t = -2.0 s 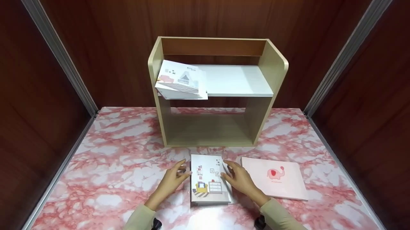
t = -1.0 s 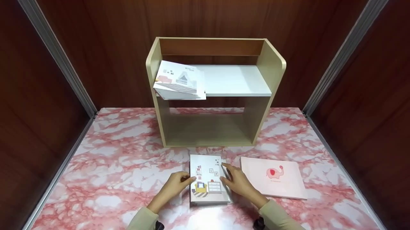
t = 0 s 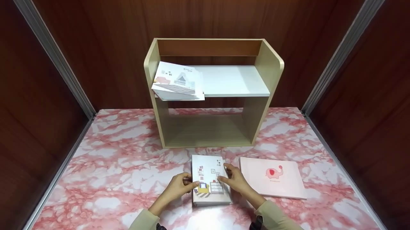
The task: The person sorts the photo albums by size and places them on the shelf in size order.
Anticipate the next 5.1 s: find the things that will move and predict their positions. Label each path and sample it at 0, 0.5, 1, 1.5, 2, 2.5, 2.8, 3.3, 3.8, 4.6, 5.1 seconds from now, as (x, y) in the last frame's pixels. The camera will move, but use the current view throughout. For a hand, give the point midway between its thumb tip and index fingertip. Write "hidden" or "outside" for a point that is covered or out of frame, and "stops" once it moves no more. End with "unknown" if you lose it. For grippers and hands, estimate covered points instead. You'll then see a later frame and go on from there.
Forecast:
stack of white photo albums with yellow armchair cover: (210, 179) (210, 178) (210, 177) (210, 175) (209, 172) (209, 168) (209, 167) (207, 164) (207, 161) stops
left hand: (200, 180) (199, 179) (198, 177) (199, 176) (198, 172) (197, 170) (196, 169) stops

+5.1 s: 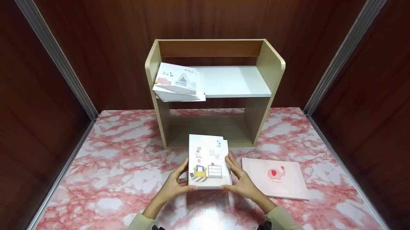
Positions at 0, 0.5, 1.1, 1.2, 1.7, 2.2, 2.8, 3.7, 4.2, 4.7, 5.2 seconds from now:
stack of white photo albums with yellow armchair cover: (208, 160) (207, 160) (207, 159) (207, 159) (208, 157) (207, 156) (207, 155) (207, 154) stops

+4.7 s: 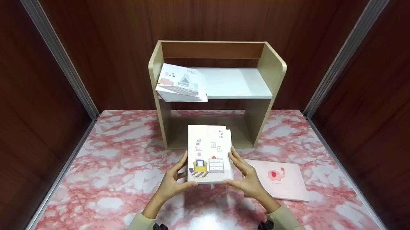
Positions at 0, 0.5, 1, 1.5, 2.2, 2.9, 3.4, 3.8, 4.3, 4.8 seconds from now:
stack of white photo albums with yellow armchair cover: (209, 153) (209, 151) (210, 150) (209, 150) (209, 148) (210, 147) (209, 146) stops

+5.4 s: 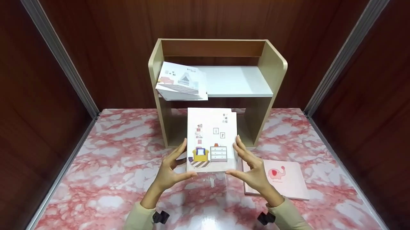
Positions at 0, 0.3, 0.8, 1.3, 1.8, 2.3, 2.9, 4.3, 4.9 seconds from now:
stack of white photo albums with yellow armchair cover: (211, 139) (212, 139) (210, 137) (211, 135) (210, 133) (211, 130) (212, 126) (211, 120) (211, 118)
left hand: (194, 155) (194, 154) (193, 153) (193, 152) (193, 150) (193, 147) (194, 144) (193, 136) (194, 133)
right hand: (234, 157) (234, 156) (234, 154) (234, 154) (233, 152) (234, 149) (235, 146) (235, 139) (234, 137)

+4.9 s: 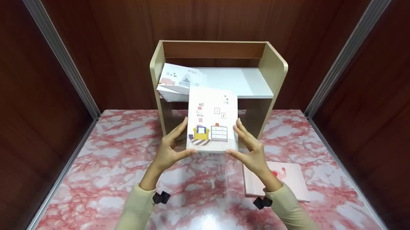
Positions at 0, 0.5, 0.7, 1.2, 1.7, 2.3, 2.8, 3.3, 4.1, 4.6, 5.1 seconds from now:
stack of white photo albums with yellow armchair cover: (212, 119) (212, 118) (211, 118) (212, 116) (211, 115) (211, 113) (211, 112) (211, 111) (212, 110) stops
left hand: (195, 134) (195, 133) (194, 133) (195, 133) (195, 132) (193, 129) (194, 127) (195, 126) (197, 125) (197, 123) (197, 122)
right hand: (234, 138) (234, 137) (234, 136) (235, 134) (235, 134) (235, 133) (234, 133) (234, 132) (235, 130) stops

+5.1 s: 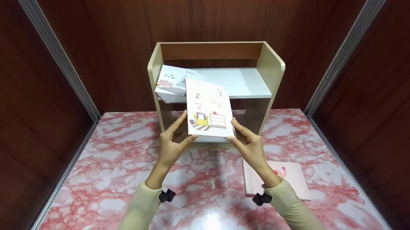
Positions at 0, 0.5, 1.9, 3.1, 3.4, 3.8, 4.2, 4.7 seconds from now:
stack of white photo albums with yellow armchair cover: (209, 108) (209, 106) (209, 105) (209, 102) stops
left hand: (194, 122) (194, 122) (195, 119) (195, 116) stops
right hand: (233, 128) (234, 127) (235, 124) (235, 122) stops

